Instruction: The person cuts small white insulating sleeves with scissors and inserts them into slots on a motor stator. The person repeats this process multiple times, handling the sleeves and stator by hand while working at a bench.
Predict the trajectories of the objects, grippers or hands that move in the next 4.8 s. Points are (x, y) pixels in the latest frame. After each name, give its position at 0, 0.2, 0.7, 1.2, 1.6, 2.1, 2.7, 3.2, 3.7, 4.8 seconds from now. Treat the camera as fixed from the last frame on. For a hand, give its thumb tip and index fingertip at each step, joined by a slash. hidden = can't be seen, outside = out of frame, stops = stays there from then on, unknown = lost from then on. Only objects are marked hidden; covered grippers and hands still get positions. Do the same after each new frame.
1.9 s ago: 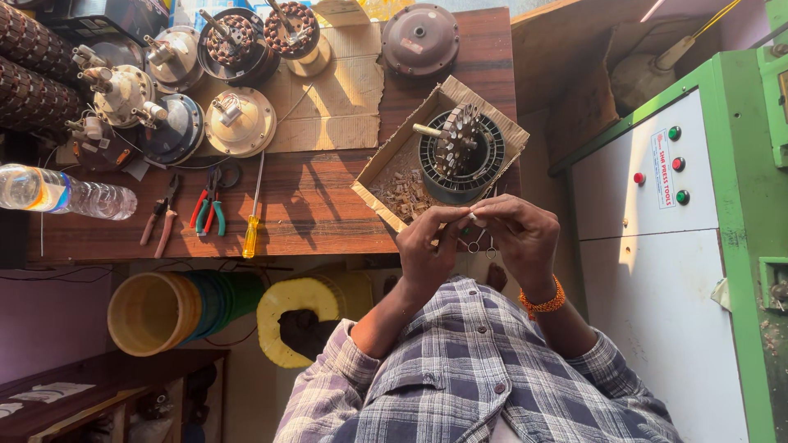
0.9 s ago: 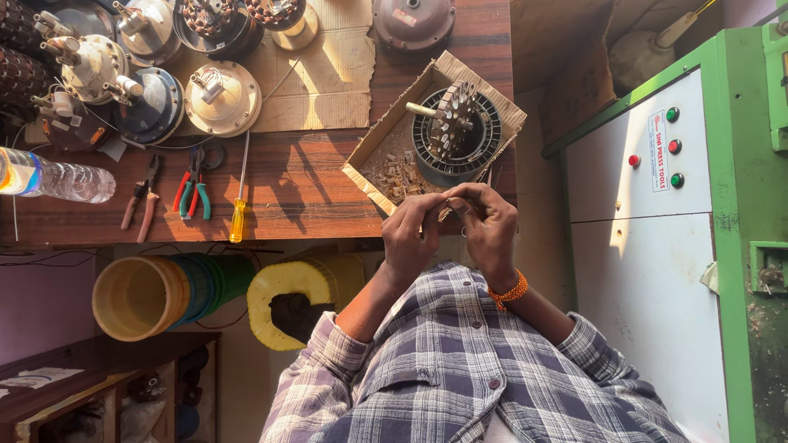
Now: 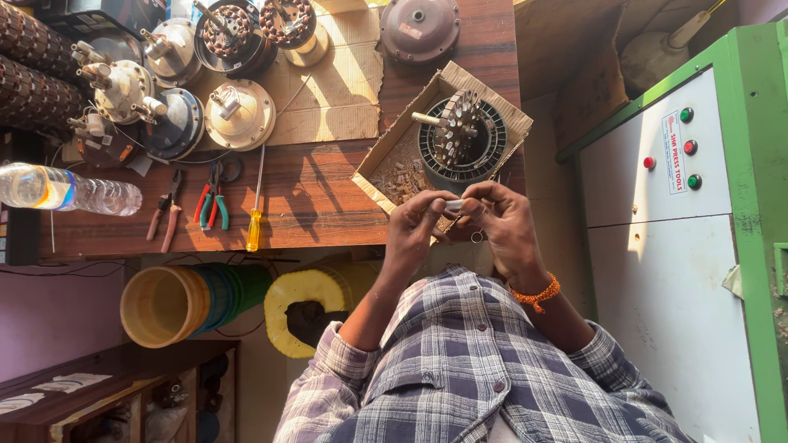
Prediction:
small white insulating sleeve: (454, 206) (455, 206) (450, 213) (464, 214) (461, 223) (465, 210) hidden hidden hidden hidden
left hand: (443, 203)/(455, 199) (450, 210)/(451, 199) (453, 216)/(452, 208) (448, 211)/(461, 202) (459, 220)/(461, 207) (459, 216)/(459, 206) (471, 337)/(489, 347) (462, 355)/(466, 369) (484, 348)/(482, 356) (430, 331)/(431, 282)
right hand: (465, 205)/(462, 198) (465, 203)/(464, 197) (457, 210)/(458, 205) (477, 204)/(471, 201) (478, 209)/(478, 203) (465, 216)/(470, 213) (465, 208)/(456, 204) (456, 205)/(442, 204) (461, 202)/(447, 199) (553, 324)/(551, 313)

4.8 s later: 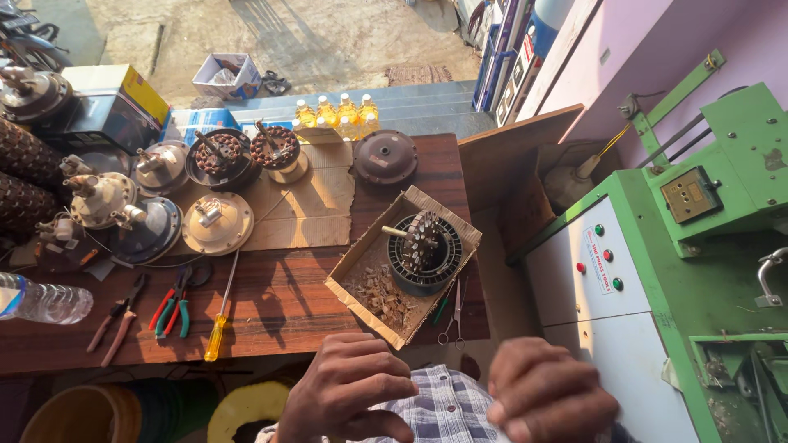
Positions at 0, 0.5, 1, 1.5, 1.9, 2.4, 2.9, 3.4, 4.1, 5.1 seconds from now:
small white insulating sleeve: hidden hidden hidden (420, 323) (441, 352) (417, 338) (397, 327) (402, 326) (393, 328) (392, 320)
steel scissors: (456, 317) (456, 317) (456, 317) (456, 317) (456, 317) (456, 317) (457, 317) (469, 317) (405, 360) (400, 354)
left hand: outside/(410, 393) (362, 433)/(384, 379) (324, 421)/(369, 388) (424, 334)/(415, 325) (439, 356)/(443, 346) (416, 349)/(422, 344) (390, 325)/(391, 303) (393, 316)/(396, 314) (385, 321)/(384, 321) (384, 314)/(384, 313)
right hand: (521, 427)/(518, 417) outside unknown

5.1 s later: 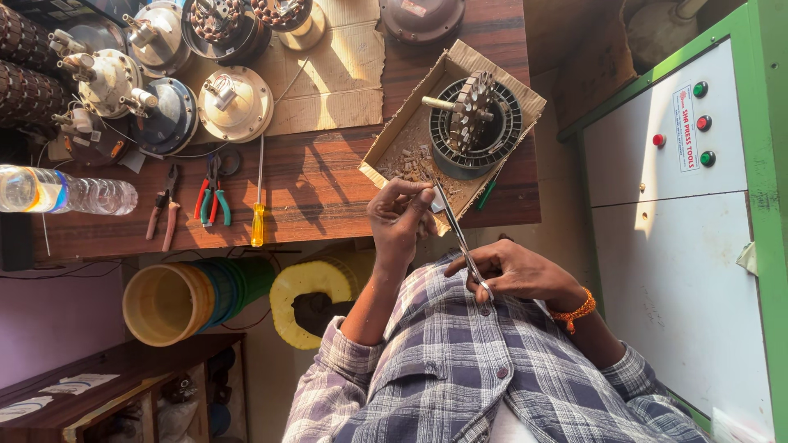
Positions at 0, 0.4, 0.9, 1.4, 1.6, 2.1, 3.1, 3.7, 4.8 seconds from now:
small white insulating sleeve: (437, 199) (439, 199) (444, 201) (444, 200) (445, 202) (449, 203) (449, 199) (451, 197) (484, 222)
steel scissors: (462, 241) (463, 238) (466, 238) (468, 243) (467, 246) (468, 248) (469, 243) (470, 240) (559, 184)
left hand: (428, 193)/(427, 192) (430, 192)/(429, 191) (436, 192)/(435, 192) (435, 192)/(433, 193) (436, 195)/(436, 194) (439, 197)/(439, 195) (440, 189)/(441, 188) (442, 188)/(442, 188) (478, 224)/(477, 217)
right hand: (471, 302)/(449, 276) (477, 299)/(463, 284) (485, 298)/(475, 285) (486, 305)/(466, 280) (484, 309)/(464, 286) (484, 314)/(463, 291) (486, 315)/(478, 295) (491, 302)/(484, 296) (492, 217)/(498, 197)

